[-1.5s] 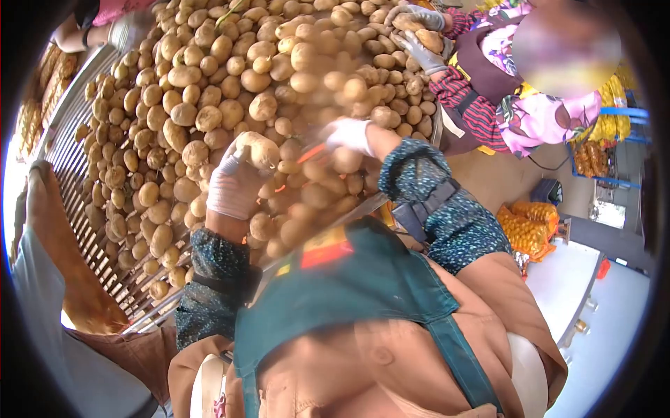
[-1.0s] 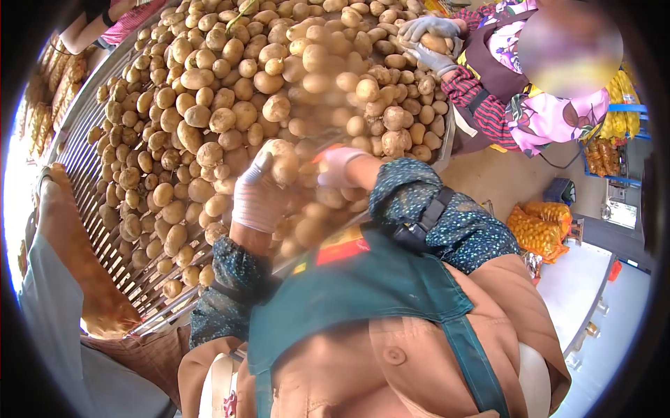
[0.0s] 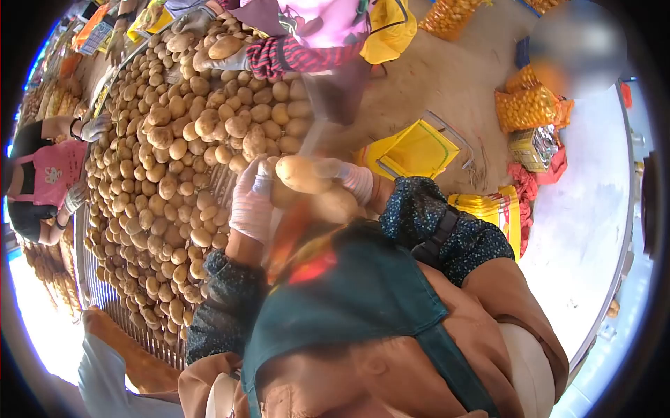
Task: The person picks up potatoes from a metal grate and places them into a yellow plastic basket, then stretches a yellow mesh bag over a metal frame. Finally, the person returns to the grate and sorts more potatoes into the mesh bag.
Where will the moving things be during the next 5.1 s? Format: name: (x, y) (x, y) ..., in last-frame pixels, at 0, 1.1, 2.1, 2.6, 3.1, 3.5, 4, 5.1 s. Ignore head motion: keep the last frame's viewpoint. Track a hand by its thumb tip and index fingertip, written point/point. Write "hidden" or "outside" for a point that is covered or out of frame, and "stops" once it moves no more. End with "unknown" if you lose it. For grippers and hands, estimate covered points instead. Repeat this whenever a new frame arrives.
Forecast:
large tan potato: (285, 191) (305, 159) hidden hidden hidden hidden hidden hidden
pair of tan potatoes: (317, 186) (337, 165) hidden hidden hidden hidden hidden hidden
round brown potato: hidden hidden hidden (198, 304) (201, 298) (190, 277) (184, 276) (184, 264)
oval tan potato: hidden hidden hidden hidden hidden (194, 235) (185, 236) (170, 238)
left hand: (271, 165)/(268, 154) (301, 183)/(307, 190) (246, 265)/(222, 253) (182, 311)/(188, 293) (186, 304)/(192, 286) (176, 276)/(187, 263) (163, 261)/(183, 240) (153, 243)/(175, 224)
right hand: (315, 164)/(285, 176) (340, 136)/(306, 146) (300, 182)/(299, 178) (207, 258)/(190, 247) (245, 258)/(236, 241) (197, 245)/(194, 222) (189, 240)/(182, 225) (174, 200)/(175, 194)

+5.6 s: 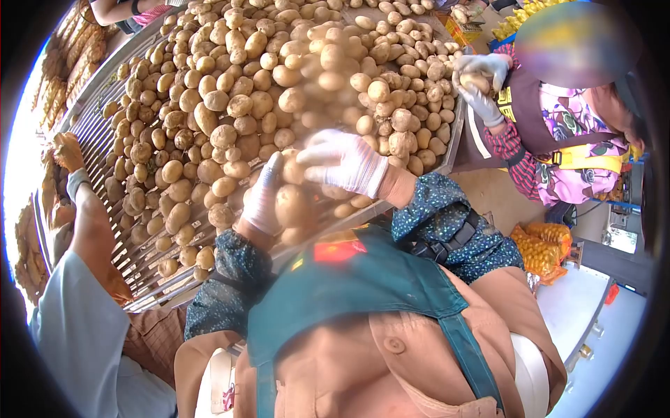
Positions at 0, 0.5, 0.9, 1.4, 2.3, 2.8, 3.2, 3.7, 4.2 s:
round brown potato: (293, 206) (298, 207) (305, 200) (409, 213) hidden hidden hidden hidden hidden
oval tan potato: (295, 167) (324, 165) (352, 179) (431, 214) (463, 239) hidden hidden hidden hidden
left hand: (275, 154)/(305, 161) (277, 161)/(306, 168) (282, 185)/(310, 180) (410, 217)/(402, 189) (452, 232)/(448, 225) (312, 202)/(309, 189) (296, 176)/(293, 165) (309, 165)/(307, 156) (314, 167)/(315, 159)
right hand: (305, 182)/(295, 145) (326, 169)/(308, 162) (366, 171)/(340, 169) (430, 224)/(430, 197) (470, 238)/(467, 229) (396, 160)/(415, 146) (349, 167)/(365, 141) (383, 162)/(386, 147) (388, 161)/(389, 150)

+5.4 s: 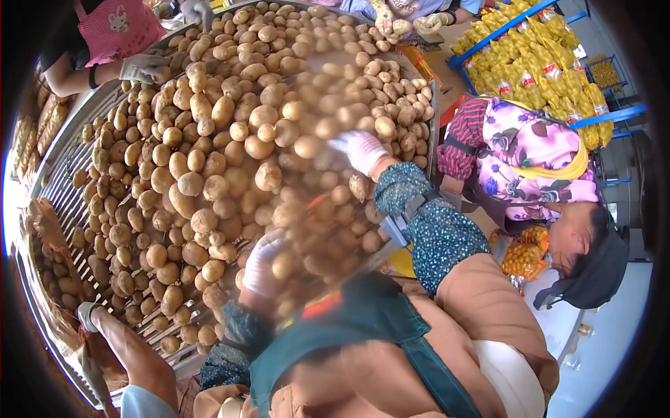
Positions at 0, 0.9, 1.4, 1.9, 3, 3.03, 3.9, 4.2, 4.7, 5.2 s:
pale oblong potato: (285, 265) (283, 267) (275, 281) (277, 278) (290, 281) (292, 282) (304, 292) (309, 298) (311, 296) (393, 287)
pale yellow potato: hidden hidden hidden (280, 153) (277, 246) (278, 247) (292, 256) (297, 262) (299, 262) (398, 255)
pair of brown potatoes: hidden hidden hidden hidden hidden hidden hidden hidden (359, 241) (440, 274)
left hand: (280, 240)/(284, 229) (281, 239)/(287, 222) (265, 247)/(290, 226) (269, 239)/(298, 232) (252, 237)/(297, 229) (254, 238)/(299, 230) (268, 255)/(307, 240) (275, 262)/(313, 245) (279, 257)/(319, 244) (390, 244)/(405, 243)
right hand: (347, 151)/(331, 141) (284, 166)/(278, 150) (304, 140)/(307, 121) (281, 159)/(288, 132) (314, 258)/(303, 236) (314, 258)/(305, 236) (324, 257)/(319, 231) (332, 238)/(328, 234) (350, 232)/(345, 211) (448, 270)/(423, 256)

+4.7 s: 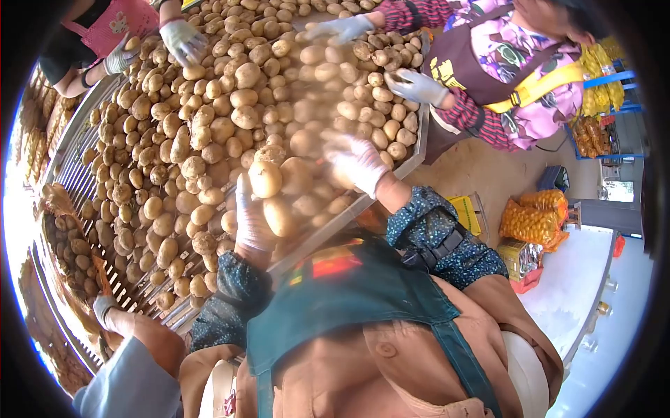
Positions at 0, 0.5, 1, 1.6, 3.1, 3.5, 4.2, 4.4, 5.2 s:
pale oblong potato: (278, 216) (372, 210) (457, 228) hidden hidden hidden hidden hidden hidden
pale yellow potato: (265, 178) (373, 172) (468, 208) (477, 260) hidden hidden hidden hidden hidden
pair of brown potatoes: (337, 167) (427, 196) (456, 246) (483, 247) hidden hidden hidden hidden hidden
left hand: (241, 169)/(288, 163) (358, 154)/(384, 164) (472, 195)/(467, 210) (482, 250)/(474, 253) (256, 188)/(250, 175) (214, 170)/(175, 155) (186, 127)/(167, 125) (197, 137)/(181, 128) (197, 137)/(184, 130)
right hand: (324, 155)/(320, 138) (433, 186)/(404, 176) (472, 234)/(459, 231) (476, 268)/(480, 257) (387, 187)/(387, 178) (355, 159)/(358, 137) (350, 159)/(349, 141) (346, 159)/(346, 141) (358, 160)/(358, 140)

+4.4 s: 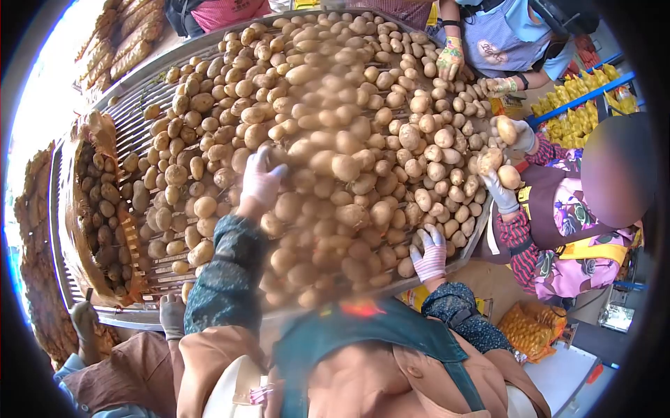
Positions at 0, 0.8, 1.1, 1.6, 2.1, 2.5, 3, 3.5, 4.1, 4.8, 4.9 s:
left hand: (284, 167)/(269, 148) (284, 168)/(271, 151) (285, 144)/(275, 125) (280, 148)/(293, 129) (271, 174)/(289, 133) (270, 182)/(287, 138) (271, 180)/(287, 143) (270, 187)/(288, 144) (269, 181)/(280, 143) (269, 188)/(281, 149) (270, 188)/(282, 148)
right hand: (413, 249)/(420, 232) (424, 255)/(432, 238) (423, 253)/(430, 236) (422, 252)/(430, 236) (421, 252)/(430, 235) (422, 252)/(430, 236) (423, 254)/(431, 238) (348, 217)/(346, 197) (297, 169)/(303, 141) (298, 175)/(297, 138) (299, 174)/(298, 138)

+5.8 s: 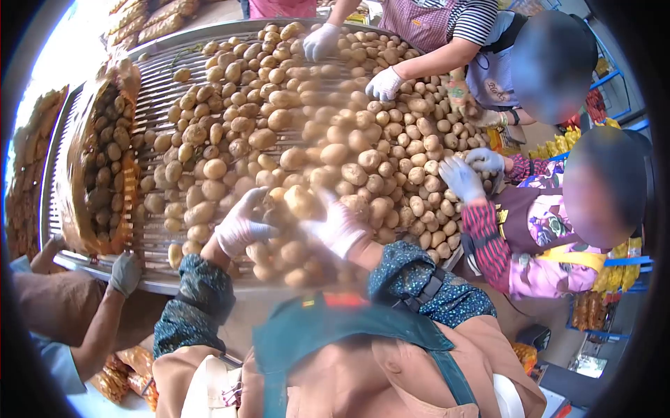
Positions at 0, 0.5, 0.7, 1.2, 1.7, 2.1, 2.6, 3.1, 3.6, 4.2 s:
blemished yellow potato: (299, 203) (263, 316) (270, 365) outside hidden hidden hidden hidden hidden hidden
left hand: (277, 234)/(272, 192) (274, 347)/(239, 317) (292, 390)/(253, 369) outside outside (244, 363)/(227, 349) (254, 222)/(241, 179) (231, 235)/(219, 204) (211, 306)/(213, 288) (226, 351)/(232, 345)
right hand: (299, 221)/(308, 190) (280, 333)/(264, 293) (287, 377)/(262, 344) outside (294, 396)/(277, 386) (388, 331)/(390, 314) (393, 328)/(394, 311) (357, 290)/(353, 274) (301, 208)/(308, 187) (353, 152)/(350, 142)

